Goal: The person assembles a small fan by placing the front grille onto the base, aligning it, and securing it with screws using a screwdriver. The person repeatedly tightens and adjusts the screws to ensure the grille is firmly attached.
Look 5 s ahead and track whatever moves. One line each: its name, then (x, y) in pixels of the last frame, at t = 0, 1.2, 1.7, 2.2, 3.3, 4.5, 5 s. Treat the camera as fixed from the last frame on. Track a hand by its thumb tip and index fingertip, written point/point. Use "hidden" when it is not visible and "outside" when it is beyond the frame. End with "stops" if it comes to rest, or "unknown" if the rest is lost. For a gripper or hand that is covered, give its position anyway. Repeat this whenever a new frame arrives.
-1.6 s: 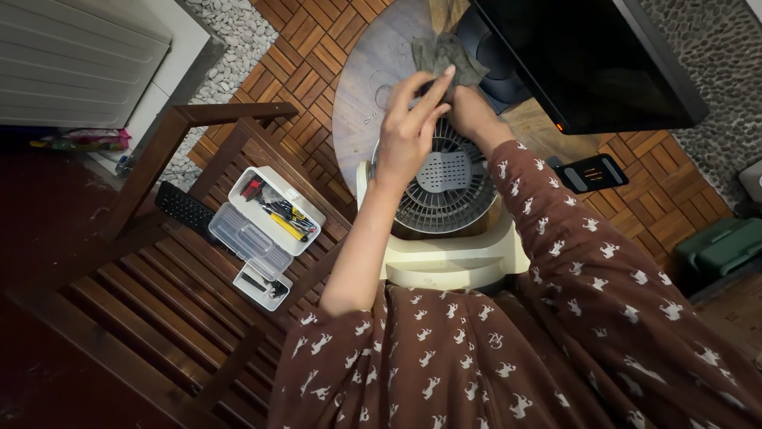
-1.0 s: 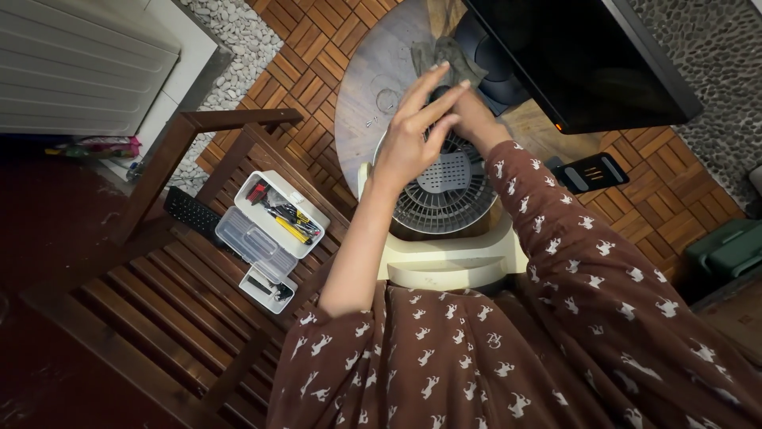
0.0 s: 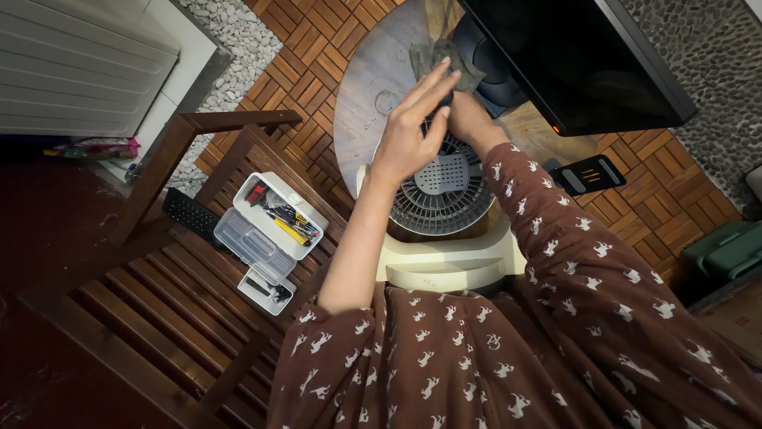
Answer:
black-handled screwdriver: (442, 105) (440, 94) (446, 101) (436, 91) (439, 100) (432, 101) (417, 105)
left hand: (447, 110)/(458, 73) (459, 112)/(464, 80) (444, 101)/(455, 65) (456, 111)/(457, 77) (448, 102)/(457, 68) (433, 103)/(435, 67) (443, 112)/(438, 80)
right hand: (436, 107)/(432, 99) (434, 110)/(433, 101) (443, 110)/(442, 106) (435, 109)/(432, 98) (433, 108)/(431, 99) (428, 110)/(425, 106) (423, 119)/(414, 103)

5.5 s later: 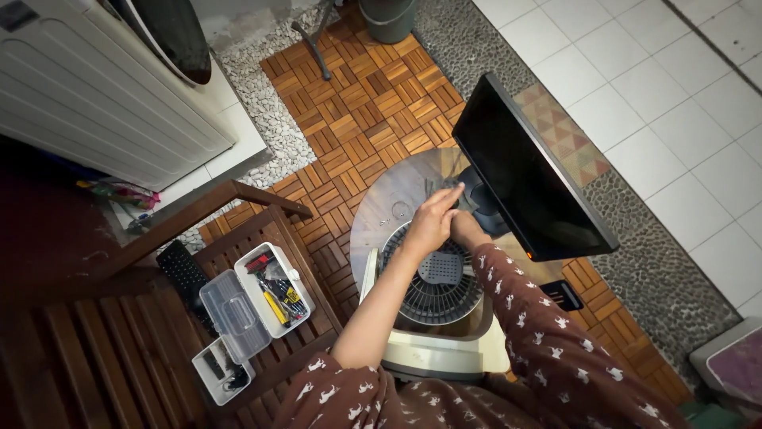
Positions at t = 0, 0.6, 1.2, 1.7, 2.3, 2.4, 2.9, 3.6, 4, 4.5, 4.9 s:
black-handled screwdriver: (446, 202) (450, 202) (454, 213) (457, 216) (451, 210) (448, 216) (452, 208) (455, 206) (428, 199) (327, 231) (322, 235)
left hand: (456, 211)/(464, 187) (465, 215)/(470, 195) (453, 213)/(469, 192) (458, 215)/(472, 195) (455, 217)/(461, 190) (460, 224)/(465, 195) (442, 212)/(467, 189) (448, 208)/(469, 186) (420, 199)/(422, 177) (300, 237)/(289, 228) (291, 243)/(283, 235)
right hand: (444, 222)/(442, 222) (440, 222)/(436, 214) (448, 222)/(448, 220) (443, 222)/(443, 219) (466, 220)/(456, 218) (472, 216)/(459, 214) (462, 216)/(450, 215) (467, 216)/(454, 218) (461, 213)/(452, 217) (405, 215)/(403, 214) (412, 211)/(408, 211)

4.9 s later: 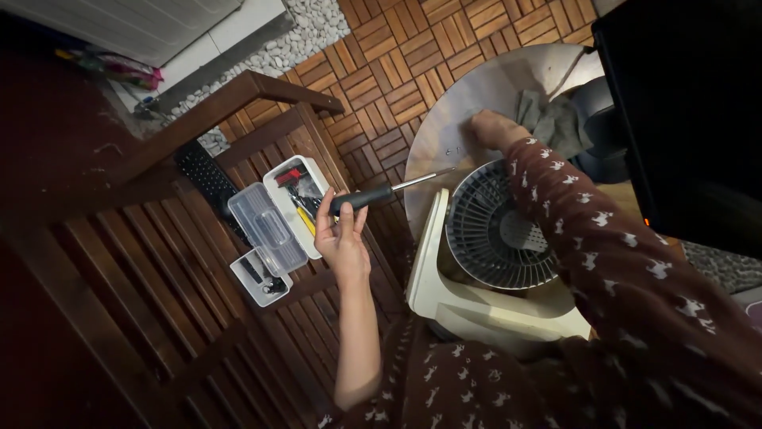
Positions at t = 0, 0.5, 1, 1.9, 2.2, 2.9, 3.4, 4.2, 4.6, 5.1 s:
black-handled screwdriver: (383, 193) (479, 182) (554, 195) (560, 185) (569, 188) (595, 202) (599, 199) (627, 208) (629, 216) (630, 217)
left hand: (345, 206)/(331, 190) (439, 185)/(424, 162) (526, 189)/(513, 161) (558, 187)/(555, 159) (573, 189)/(570, 161) (595, 199)/(600, 173) (593, 199)/(599, 174) (617, 207)/(633, 184) (621, 210)/(639, 189) (615, 213)/(648, 194)
right hand: (475, 137)/(469, 136) (589, 170)/(585, 165) (589, 191)/(583, 181) (567, 188)/(566, 181) (550, 187)/(564, 190) (540, 172)/(553, 170) (553, 188)/(551, 174) (570, 202)/(570, 185) stops

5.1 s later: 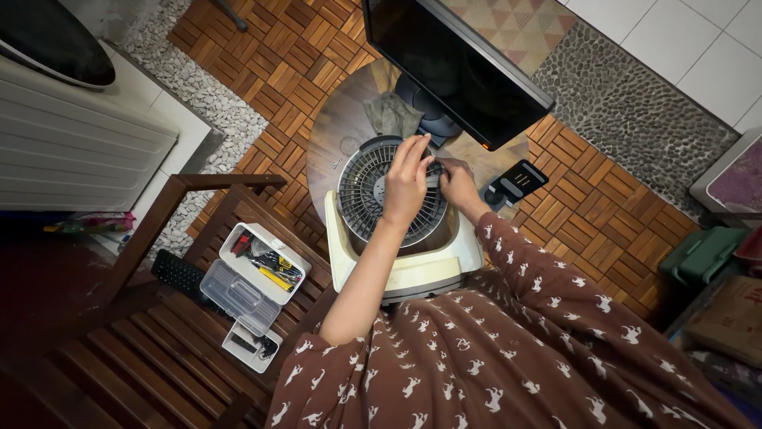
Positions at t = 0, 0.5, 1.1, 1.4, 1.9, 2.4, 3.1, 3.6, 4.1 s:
black-handled screwdriver: (431, 157) (425, 155) (432, 158) (427, 147) (431, 149) (436, 151) (445, 148) (439, 152) (437, 142)
left hand: (424, 159)/(428, 136) (437, 158)/(436, 121) (435, 158)/(438, 126) (444, 158)/(445, 130) (444, 158)/(447, 126) (459, 163)/(452, 125) (456, 151)/(460, 121) (451, 152)/(453, 123) (461, 156)/(455, 126)
right hand: (444, 173)/(437, 159) (444, 171)/(440, 158) (436, 170)/(434, 164) (432, 170)/(437, 166) stops

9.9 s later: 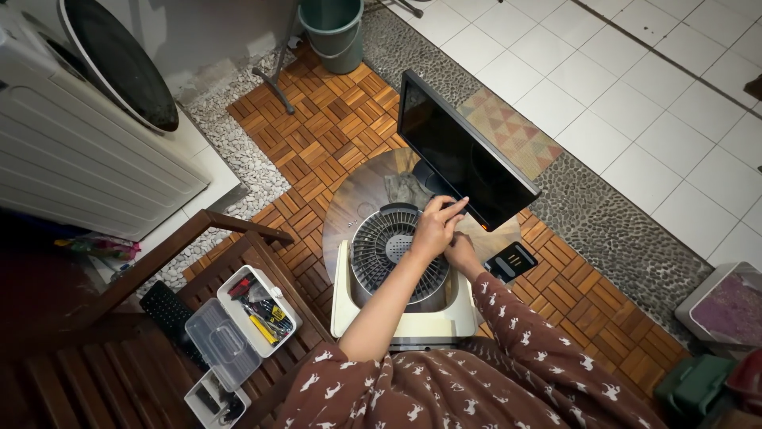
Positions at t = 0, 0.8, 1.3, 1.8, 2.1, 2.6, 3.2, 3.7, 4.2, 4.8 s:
black-handled screwdriver: (450, 213) (450, 209) (454, 211) (456, 212) (456, 210) (454, 218) (450, 210) (452, 203) (458, 228) (433, 204)
left hand: (461, 219)/(466, 197) (461, 216)/(466, 195) (455, 213)/(462, 190) (452, 215)/(459, 191) (451, 217)/(456, 190) (466, 222)/(455, 198) (468, 222)/(466, 198) (469, 217)/(468, 191) (461, 217)/(466, 194) (431, 205)/(426, 186)

